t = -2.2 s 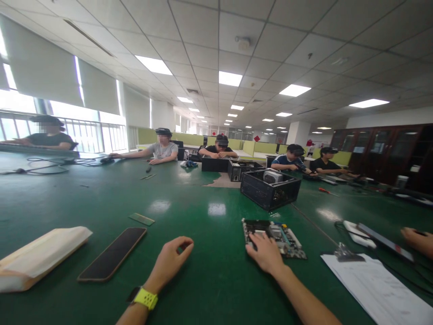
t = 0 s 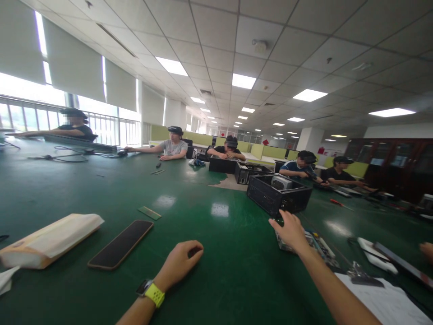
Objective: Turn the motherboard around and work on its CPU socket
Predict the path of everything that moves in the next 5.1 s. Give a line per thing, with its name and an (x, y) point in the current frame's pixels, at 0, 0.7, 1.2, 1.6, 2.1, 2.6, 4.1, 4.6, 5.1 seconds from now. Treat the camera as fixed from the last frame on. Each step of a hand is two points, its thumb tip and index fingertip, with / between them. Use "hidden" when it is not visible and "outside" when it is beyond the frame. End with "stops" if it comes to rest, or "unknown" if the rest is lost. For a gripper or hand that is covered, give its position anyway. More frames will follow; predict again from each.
computer motherboard: (309, 248) (244, 287) (218, 295) stops
left hand: (203, 251)/(204, 255) (213, 260)/(215, 243) (209, 269)/(212, 251) (200, 259)/(204, 258) (201, 256)/(205, 256) (201, 257)/(205, 257) (200, 256)/(206, 251) stops
right hand: (275, 220)/(281, 212) (199, 317)/(206, 291) (230, 258)/(229, 252) (235, 261)/(229, 259) (234, 261)/(228, 260) (233, 262)/(228, 261) (229, 257)/(225, 254) (230, 262)/(227, 257) (230, 262)/(228, 253)

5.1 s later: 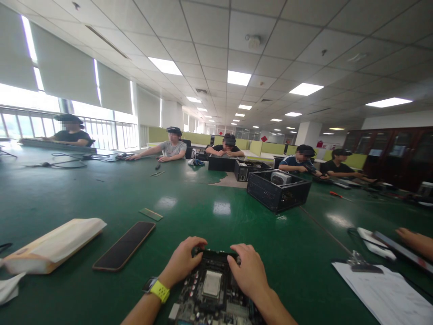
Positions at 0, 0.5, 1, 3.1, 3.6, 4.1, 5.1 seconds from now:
computer motherboard: (221, 291) (226, 289) (235, 286) (232, 289) (232, 290) (231, 291) (228, 294)
left hand: (200, 255)/(208, 247) (193, 235)/(196, 232) (194, 236)/(197, 234) (207, 260)/(209, 253) (207, 260)/(209, 253) (204, 257)/(207, 252) (200, 258)/(206, 256)
right hand: (232, 257)/(230, 249) (163, 322)/(184, 276) (182, 313)/(192, 287) unknown

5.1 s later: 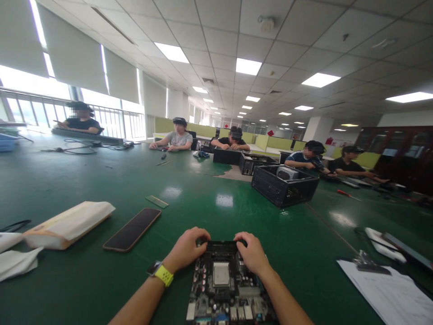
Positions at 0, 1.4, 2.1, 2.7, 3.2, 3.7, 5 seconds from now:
computer motherboard: (230, 282) (230, 282) (230, 283) (229, 283) (229, 283) (228, 283) (280, 222)
left hand: (203, 246)/(210, 244) (199, 247)/(208, 244) (200, 238)/(206, 238) (201, 243)/(208, 242) (201, 246)/(208, 244) (205, 239)/(208, 238) (204, 230)/(205, 234)
right hand: (241, 244)/(234, 243) (238, 244)/(232, 244) (238, 245)/(232, 244) (238, 244)/(232, 244) (237, 244)/(231, 244) (234, 239)/(233, 235) (265, 230)/(266, 231)

